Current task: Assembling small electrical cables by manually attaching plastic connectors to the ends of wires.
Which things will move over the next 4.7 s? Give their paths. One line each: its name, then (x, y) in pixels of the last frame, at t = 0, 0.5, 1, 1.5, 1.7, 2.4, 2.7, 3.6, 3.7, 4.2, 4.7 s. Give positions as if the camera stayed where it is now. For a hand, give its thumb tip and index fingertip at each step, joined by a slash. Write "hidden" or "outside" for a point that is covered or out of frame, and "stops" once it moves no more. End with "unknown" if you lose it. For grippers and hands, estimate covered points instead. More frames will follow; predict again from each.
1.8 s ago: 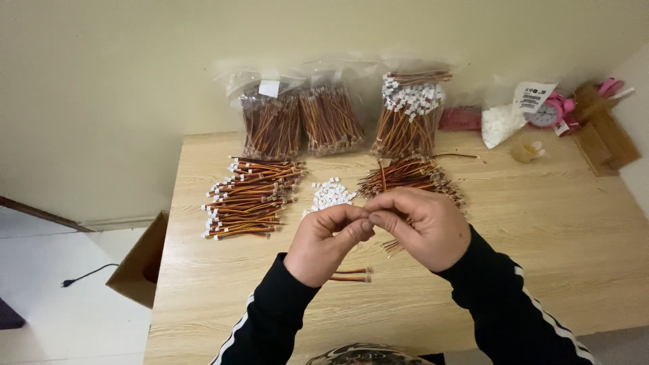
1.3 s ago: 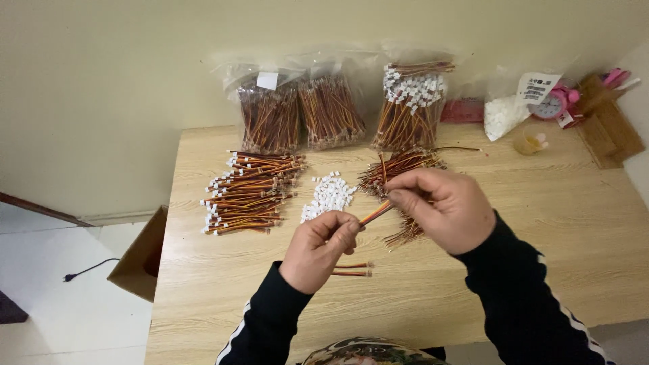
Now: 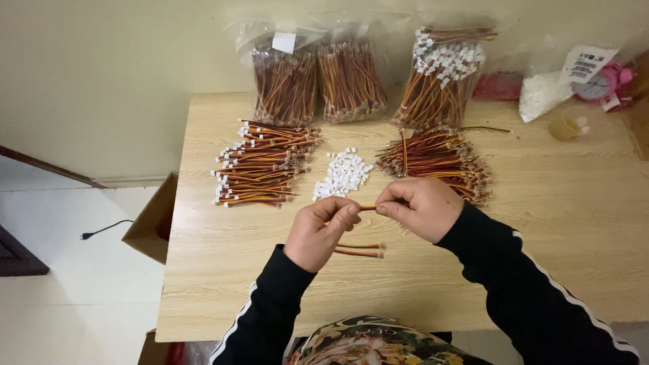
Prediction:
red, yellow and brown cable: (368, 208) (368, 222) (382, 214) (397, 214) (394, 203) (380, 201) (376, 214) (376, 209) (376, 210) (371, 212) (370, 212)
small white plastic connector: hidden hidden hidden hidden hidden (350, 201) (353, 214) (358, 216) (357, 215) stops
left hand: (353, 208)/(359, 211) (357, 219)/(358, 223) (326, 183)/(323, 178) (325, 166)/(323, 166) (325, 168)/(322, 166) (348, 206)/(351, 193) (349, 215)/(354, 205) (359, 228)/(359, 205) (355, 224)/(357, 208) (345, 211)/(352, 200) (346, 212)/(353, 200)
right hand: (379, 209)/(381, 210) (374, 223)/(378, 226) (375, 215)/(377, 218) (389, 214)/(389, 217) (386, 204)/(387, 207) (375, 202)/(381, 208) (373, 216)/(379, 222) stops

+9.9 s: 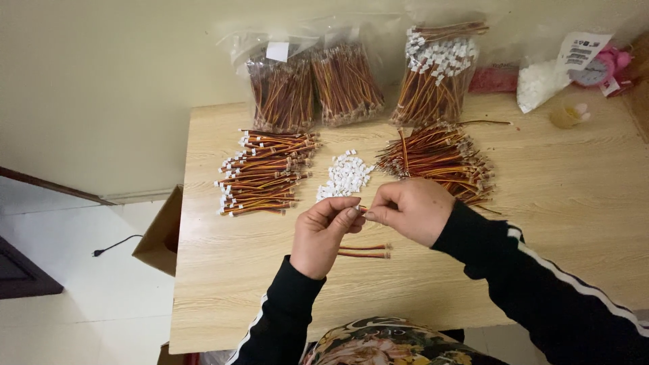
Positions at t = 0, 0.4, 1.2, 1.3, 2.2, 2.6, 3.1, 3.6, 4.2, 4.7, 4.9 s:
red, yellow and brown cable: (370, 210) (369, 211) (368, 211) (368, 212) (367, 210) (366, 212) (369, 233) (367, 236) stops
small white plastic connector: (358, 208) (358, 210) (355, 208) (355, 209) (356, 208) (354, 213) (340, 232) (332, 244) hidden hidden hidden
red, yellow and brown cable: (404, 152) (404, 152) (404, 152) (404, 152) (404, 152) (404, 152) (404, 152) (405, 139) (384, 157) (380, 176) (383, 179)
left hand: (354, 211)/(357, 201) (355, 213)/(357, 203) (352, 211)/(356, 203) (352, 211)/(355, 204) (353, 210)/(359, 203) (353, 218)/(356, 211) (333, 235)/(337, 238) (328, 238)/(320, 238) (384, 143)/(386, 131) (388, 188)/(388, 179) (385, 188)/(389, 184)
right hand: (369, 215)/(377, 216) (372, 211)/(375, 214) (365, 214)/(372, 212) (367, 215)/(374, 215) (367, 212)/(371, 211) (362, 215)/(366, 215) (408, 195)/(407, 197) (396, 154)/(417, 167) (386, 177)/(387, 175) (379, 170)/(383, 172) (384, 175)/(388, 180)

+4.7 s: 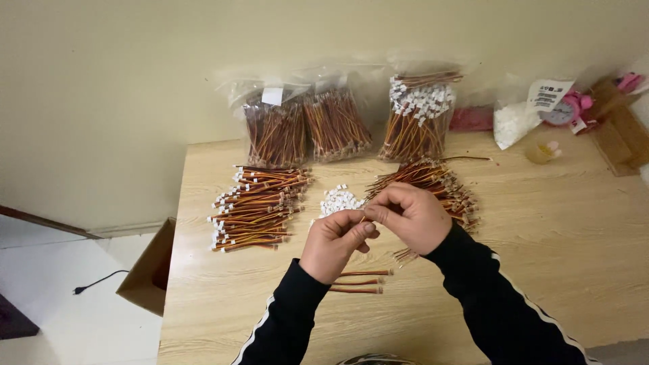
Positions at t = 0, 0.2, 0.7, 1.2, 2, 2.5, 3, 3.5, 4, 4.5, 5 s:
red, yellow and brown cable: (365, 216) (368, 220) (380, 230) (387, 223) (362, 244) (358, 244) (353, 229) (354, 232) (355, 234) (360, 235) (357, 245)
left hand: (374, 226)/(374, 217) (371, 226)/(375, 222) (371, 230)/(375, 231) (349, 239)/(352, 240) (356, 243)/(358, 242) (353, 243)/(353, 242) (355, 233)/(354, 229) (350, 227)/(351, 228) (349, 232)/(352, 232) (352, 243)/(356, 234) (350, 240)/(351, 242)
right hand: (365, 210)/(368, 212) (369, 215)/(373, 219) (382, 216)/(386, 222) (423, 195)/(423, 205) (365, 242)/(370, 240) (359, 242)/(362, 241) (362, 231)/(360, 234) (359, 232)/(360, 236) (356, 238)/(358, 240) (365, 237)/(367, 240) (360, 247)/(362, 250)

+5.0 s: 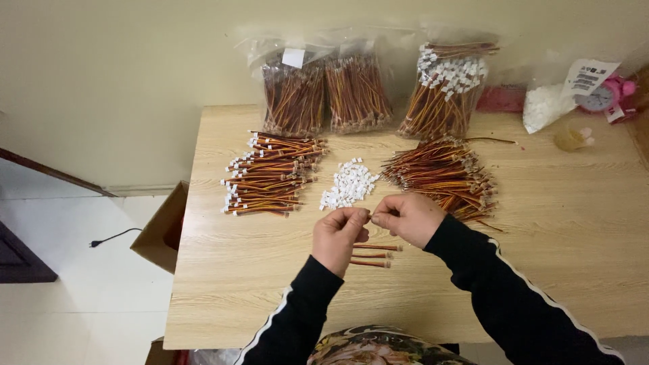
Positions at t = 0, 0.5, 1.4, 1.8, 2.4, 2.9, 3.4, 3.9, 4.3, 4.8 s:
red, yellow and brown cable: (373, 216) (379, 240) (379, 212) (372, 221) (369, 225) stops
left hand: (364, 212)/(366, 214) (343, 234)/(342, 231) (334, 210)/(326, 207) (335, 213)/(337, 207) (346, 222)/(348, 214) stops
right hand: (375, 219)/(376, 222) (374, 243)/(378, 243) (379, 212)/(381, 216) (372, 222)/(374, 225) (371, 224)/(372, 228) (369, 227)/(372, 231) (370, 228)/(373, 230) stops

